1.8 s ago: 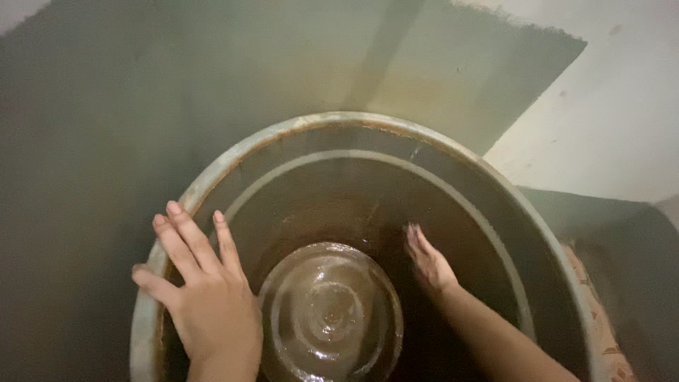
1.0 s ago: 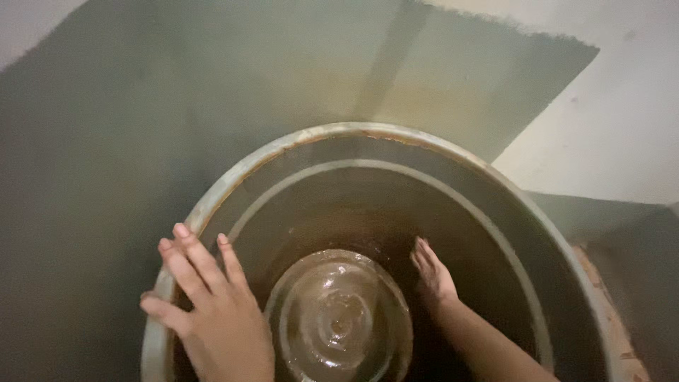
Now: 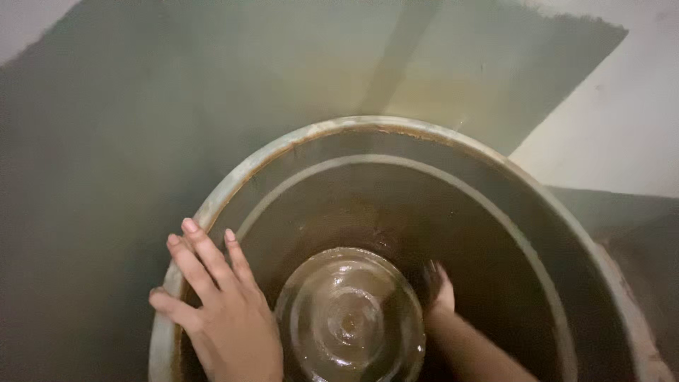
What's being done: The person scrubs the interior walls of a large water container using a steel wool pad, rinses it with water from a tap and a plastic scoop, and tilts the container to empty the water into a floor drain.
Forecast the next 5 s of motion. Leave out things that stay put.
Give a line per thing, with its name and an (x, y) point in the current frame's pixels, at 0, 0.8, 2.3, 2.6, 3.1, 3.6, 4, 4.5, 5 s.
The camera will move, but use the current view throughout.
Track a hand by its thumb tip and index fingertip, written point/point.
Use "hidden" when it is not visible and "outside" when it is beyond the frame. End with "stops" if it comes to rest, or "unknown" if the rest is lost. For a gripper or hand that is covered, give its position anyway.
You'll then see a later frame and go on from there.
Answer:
large grey plastic bucket: (380, 295) (383, 303) (381, 344) (395, 356) (431, 375) (417, 341) (453, 367) (436, 348) (428, 354)
steel wool pad: (430, 271) (438, 266) hidden (471, 293) (526, 292) (542, 301) (564, 312) (577, 330) (597, 344)
left hand: (244, 283)/(225, 235) (243, 288)/(229, 234) (250, 302)/(211, 244) (239, 341)/(180, 288) (200, 298)/(176, 292) (233, 375)/outside (287, 369)/(200, 358) (255, 259)/(268, 242) (231, 311)/(245, 272)
right hand: (426, 316)/(423, 282) (448, 328)/(442, 297) (467, 373)/(454, 360) (511, 309)/(477, 296) (624, 329)/(536, 304) (657, 341)/(554, 309) outside/(569, 320) outside/(587, 341) outside/(603, 352)

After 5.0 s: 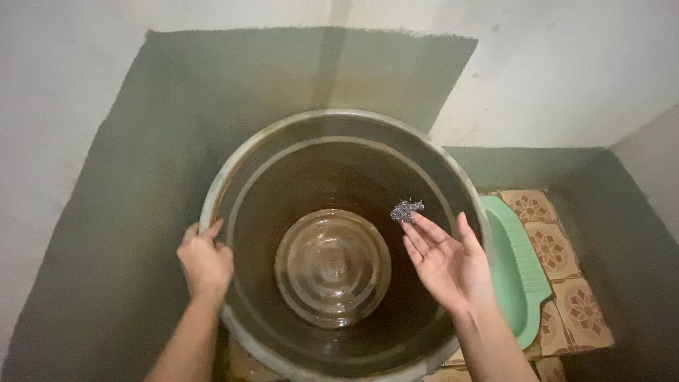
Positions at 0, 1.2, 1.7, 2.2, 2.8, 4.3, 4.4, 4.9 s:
large grey plastic bucket: (344, 249) (350, 233) (350, 233) (325, 216) (328, 211) (332, 211) (330, 214) (334, 209)
steel wool pad: (405, 210) (394, 213) (362, 212) (336, 196) (330, 190) (281, 198) (294, 194) (282, 202)
left hand: (217, 247)/(221, 224) (379, 222)/(377, 215) (336, 228)/(329, 214) (226, 178)/(209, 122) (220, 175)/(212, 127) (214, 167)/(207, 127) (210, 171)/(206, 128) (234, 187)/(205, 128)
right hand: (466, 213)/(414, 216) (416, 228)/(398, 220) (367, 219)/(365, 217) (340, 196)/(341, 196) (321, 196)/(327, 189) (283, 200)/(286, 195) (300, 200)/(304, 195) (288, 197)/(292, 194)

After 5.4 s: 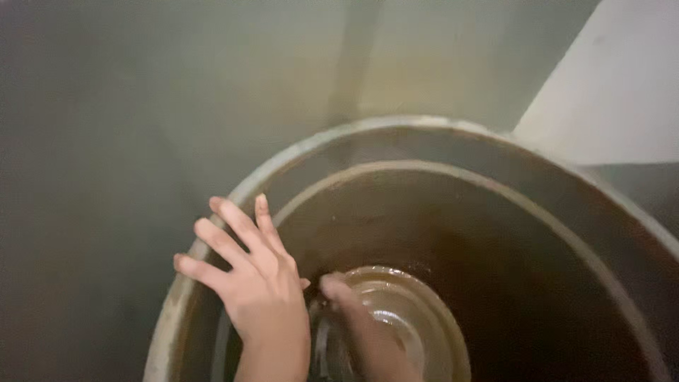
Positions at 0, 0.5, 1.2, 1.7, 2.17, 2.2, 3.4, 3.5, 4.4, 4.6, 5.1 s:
large grey plastic bucket: (412, 299) (408, 307) (414, 321) (437, 316) stops
steel wool pad: (326, 280) (335, 270) (391, 285) (504, 314) (646, 234) (656, 220) (456, 27) (450, 31) outside hidden hidden
left hand: (295, 282)/(255, 203) (292, 281)/(258, 211) (298, 293)/(263, 218) (347, 309)/(312, 224) outside/(354, 12) outside (268, 20)/(316, 80) (277, 46)/(318, 99) (635, 64)/(555, 86) unknown
right hand: (340, 284)/(344, 280) (329, 283)/(332, 279) (319, 307)/(322, 303) (486, 329)/(480, 321) (629, 245)/(581, 237) (635, 238)/(583, 232) (479, 42)/(450, 61) (474, 43)/(451, 63) (664, 138)/(653, 129) outside unknown

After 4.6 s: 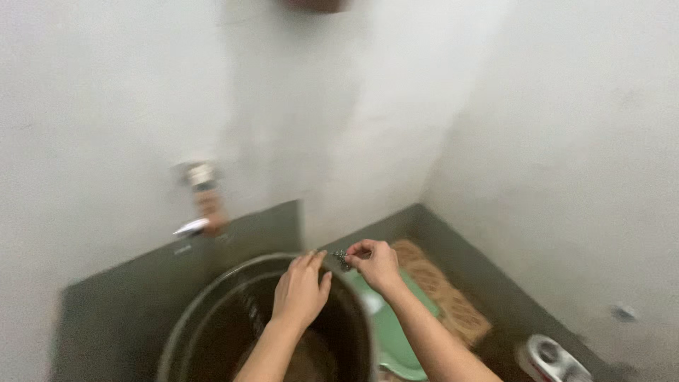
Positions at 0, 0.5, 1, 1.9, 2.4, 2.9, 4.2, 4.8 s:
steel wool pad: (342, 259) outside outside outside outside hidden hidden hidden
grey plastic water scoop: hidden outside outside outside outside (623, 381) (231, 276) (236, 275)
left hand: (327, 276)/(320, 254) outside outside outside outside (603, 381)/(564, 338) (173, 326)/(129, 315) (175, 325)/(125, 323)
right hand: (351, 260)/(352, 254) outside outside outside outside (665, 345)/(642, 328) (254, 291)/(247, 300) (257, 287)/(252, 295)

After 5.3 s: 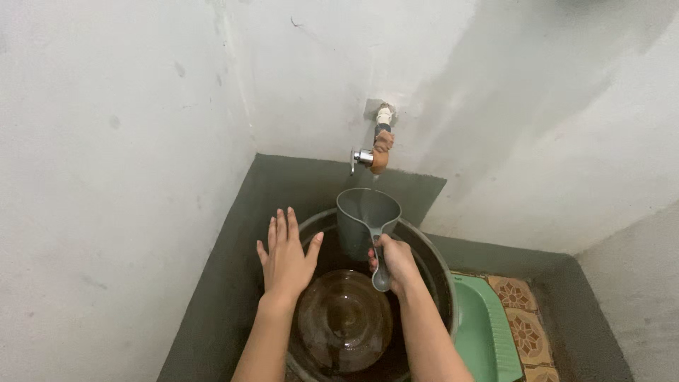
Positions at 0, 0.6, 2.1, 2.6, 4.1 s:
grey plastic water scoop: (368, 222) (392, 226) (371, 212) (389, 209) (388, 200)
left hand: (320, 235)/(287, 211) (309, 235)/(281, 214) (306, 245)/(289, 215) (306, 248)/(290, 217) (312, 247)/(294, 219)
right hand: (380, 241)/(374, 246) (403, 251)/(395, 257) (391, 228)/(386, 240) (406, 227)/(415, 226) (406, 218)/(417, 221)

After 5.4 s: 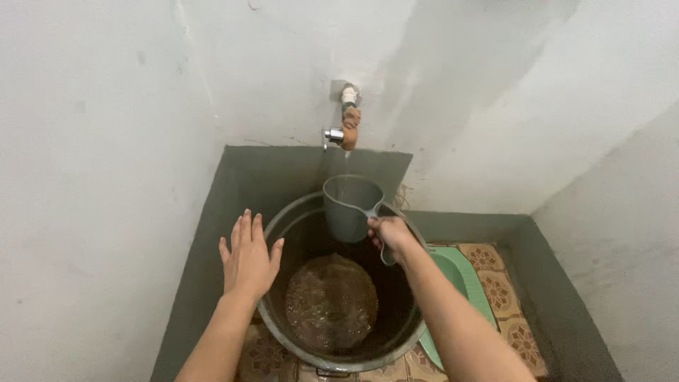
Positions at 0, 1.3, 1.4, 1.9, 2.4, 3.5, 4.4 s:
grey plastic water scoop: (352, 207) (345, 230) (363, 226) (351, 186) (394, 187) (349, 201) (334, 185)
left hand: (278, 241)/(255, 216) (258, 239)/(237, 207) (258, 240)/(237, 208) (257, 241)/(238, 208) (258, 237)/(239, 204) (246, 243)/(224, 208) (231, 243)/(216, 209)
right hand: (371, 221)/(370, 230) (336, 273)/(344, 257) (347, 262)/(353, 253) (364, 211)/(362, 206) (420, 227)/(414, 217) (363, 206)/(361, 212) (369, 217)/(364, 208)

